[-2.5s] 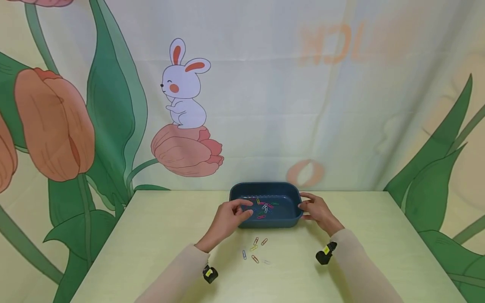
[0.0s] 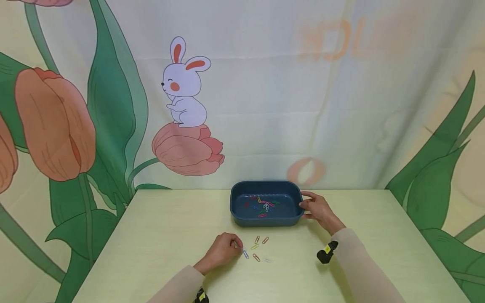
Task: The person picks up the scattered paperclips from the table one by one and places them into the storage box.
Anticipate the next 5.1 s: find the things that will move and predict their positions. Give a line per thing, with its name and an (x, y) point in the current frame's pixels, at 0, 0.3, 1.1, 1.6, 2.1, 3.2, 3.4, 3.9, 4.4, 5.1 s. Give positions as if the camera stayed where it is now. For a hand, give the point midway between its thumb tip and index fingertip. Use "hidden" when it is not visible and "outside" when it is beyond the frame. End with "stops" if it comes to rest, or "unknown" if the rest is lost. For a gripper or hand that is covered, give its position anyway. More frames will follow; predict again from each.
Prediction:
pale pink paperclip: (244, 247) (245, 246) (250, 217) (253, 201) (257, 188) (257, 197) stops
left hand: (235, 238) (238, 233) (242, 210) (245, 196) (249, 184) (252, 180) (253, 180) (253, 192) (249, 208) (246, 236)

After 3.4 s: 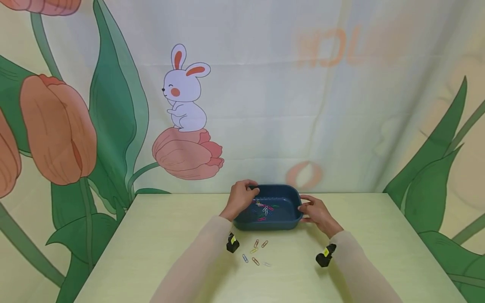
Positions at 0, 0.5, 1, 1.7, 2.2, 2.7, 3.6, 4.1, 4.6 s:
blue paperclip: (245, 258) (245, 258) (245, 258) (245, 258) (245, 258) (246, 257) (243, 238) (242, 219) (246, 201)
left hand: (252, 183) (252, 195) (248, 211) (245, 239) (241, 244) (241, 246) (238, 227) (237, 210) (242, 194)

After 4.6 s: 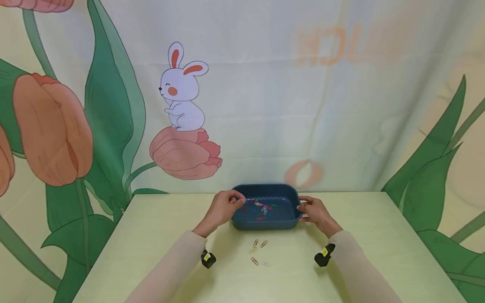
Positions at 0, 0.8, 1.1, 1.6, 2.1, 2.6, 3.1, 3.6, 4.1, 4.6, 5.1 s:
blue paperclip: (245, 201) (254, 188) hidden hidden hidden hidden hidden hidden hidden hidden hidden
red-brown paperclip: (255, 261) (255, 261) (255, 261) (255, 261) (255, 261) (255, 261) (255, 261) (255, 264) (257, 254) (255, 210) (257, 195)
left hand: (240, 195) (249, 183) (251, 184) (251, 184) (252, 214) (251, 241) (250, 251) (248, 253) (250, 241) (248, 204) (250, 189)

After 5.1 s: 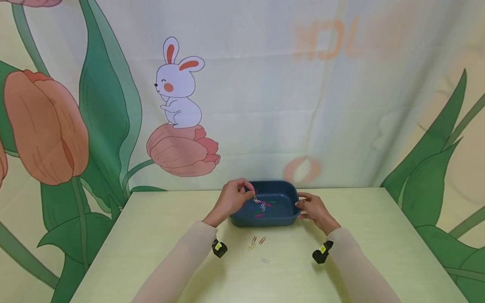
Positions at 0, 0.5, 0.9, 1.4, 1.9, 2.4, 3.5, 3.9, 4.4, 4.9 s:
red-brown paperclip: (255, 193) (256, 183) (257, 182) hidden hidden hidden hidden hidden hidden hidden
left hand: (248, 187) (249, 179) (250, 177) (250, 175) (253, 179) (254, 191) (256, 234) (258, 245) (257, 248) (257, 250)

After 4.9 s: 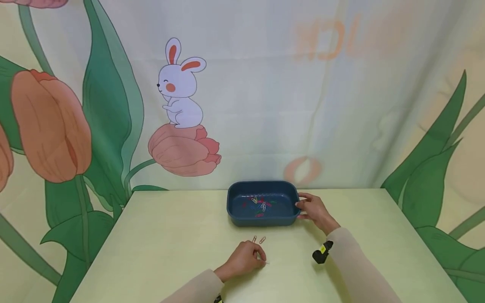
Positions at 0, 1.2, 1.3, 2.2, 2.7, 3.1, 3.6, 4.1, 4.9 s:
white paperclip: (267, 263) (255, 194) (255, 190) (252, 206) stops
left hand: (257, 250) (248, 190) (248, 187) (246, 178) (247, 178) (249, 182) (250, 206) (246, 234) (243, 236)

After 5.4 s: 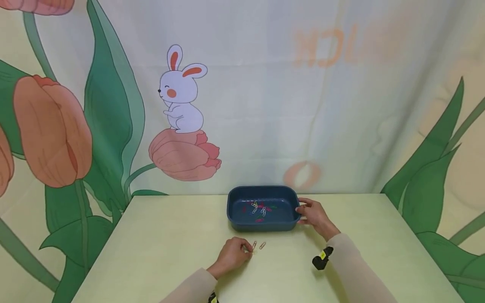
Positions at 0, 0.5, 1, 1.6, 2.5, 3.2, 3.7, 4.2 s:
yellow paperclip: (253, 252) (255, 256) (254, 250) (255, 228) (266, 202) (267, 196) (270, 193) (273, 211)
left hand: (245, 241) (245, 245) (246, 238) (247, 222) (257, 198) (258, 192) (260, 187) (258, 185)

